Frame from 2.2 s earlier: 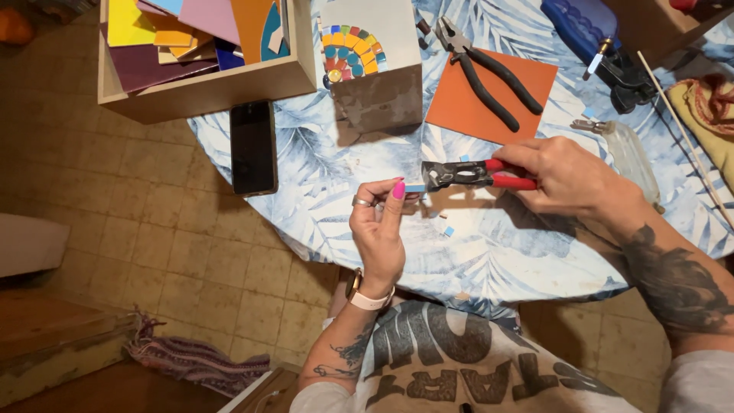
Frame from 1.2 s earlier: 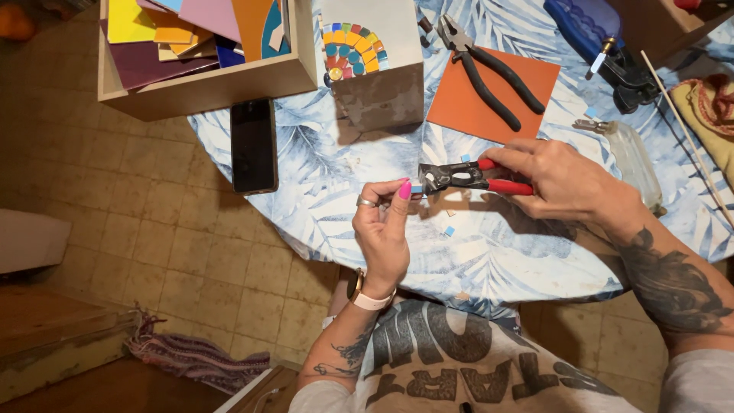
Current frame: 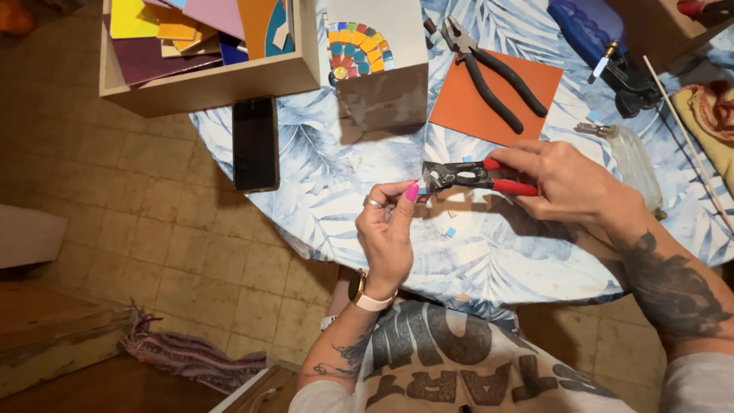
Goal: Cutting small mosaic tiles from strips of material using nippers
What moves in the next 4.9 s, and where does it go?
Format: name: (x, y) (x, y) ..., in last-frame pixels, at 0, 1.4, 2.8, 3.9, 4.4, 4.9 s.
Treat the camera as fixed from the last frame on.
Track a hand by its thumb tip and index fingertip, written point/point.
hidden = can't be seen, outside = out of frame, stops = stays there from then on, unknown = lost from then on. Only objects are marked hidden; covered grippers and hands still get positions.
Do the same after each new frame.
red-handled tile nippers: (473, 176) (469, 178) (473, 181) (475, 181) (482, 163) (484, 156)
right hand: (518, 196)/(491, 155) (513, 200)/(484, 156) (520, 198)/(489, 164) (525, 197)/(494, 167) (517, 175)/(507, 155) (522, 173)/(509, 142)

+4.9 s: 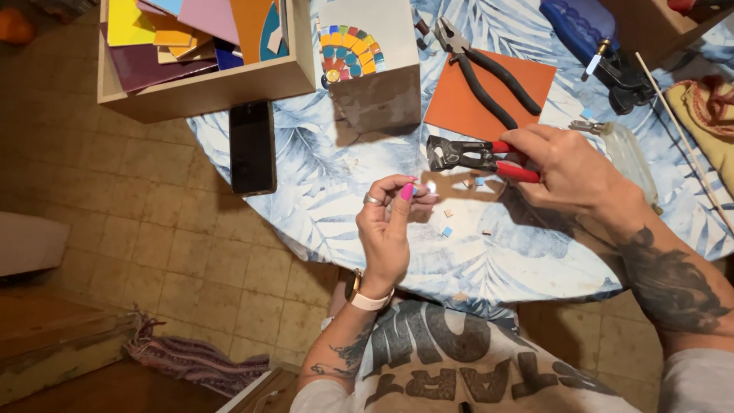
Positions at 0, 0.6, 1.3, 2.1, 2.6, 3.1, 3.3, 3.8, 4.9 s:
red-handled tile nippers: (476, 156) (484, 161) (485, 164) stops
light blue tile strip: (414, 188) (425, 167) (433, 171) stops
left hand: (406, 189)/(413, 182) (416, 164)/(422, 162) (420, 169)/(425, 161) (425, 170)/(431, 163) (425, 162)/(432, 165) (434, 166)/(431, 186) (433, 166)/(432, 184) (432, 165)/(433, 188) (427, 163)/(427, 187)
right hand: (514, 172)/(500, 142) (532, 176)/(503, 145) (533, 182)/(498, 144) (529, 187)/(497, 143) (537, 185)/(496, 145) (534, 184)/(498, 141) (533, 184)/(497, 144) (535, 182)/(500, 149) (529, 186)/(496, 145)

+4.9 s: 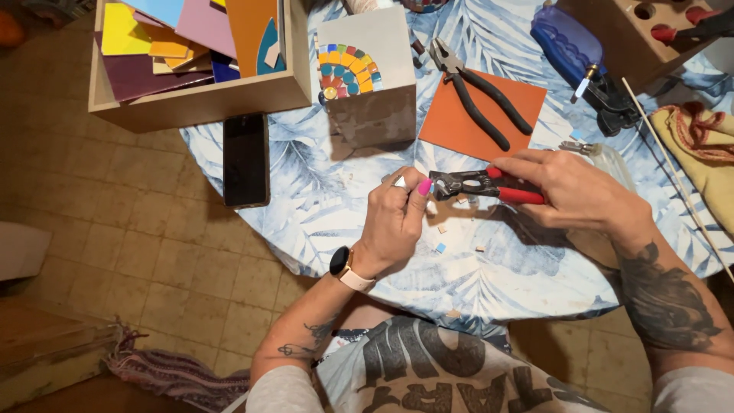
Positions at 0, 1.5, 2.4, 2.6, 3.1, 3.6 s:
red-handled tile nippers: (479, 184) (573, 144) (499, 93) stops
left hand: (423, 181)/(422, 203) (427, 191)/(426, 198) (400, 299)/(403, 284) (348, 384)/(345, 370) (343, 407)/(360, 407) (454, 272)/(444, 244)
right hand: (522, 204)/(490, 163) (562, 179)/(607, 146) (477, 155)/(486, 119) (472, 221)/(469, 211) (534, 212)/(537, 195) (528, 243)/(532, 227)

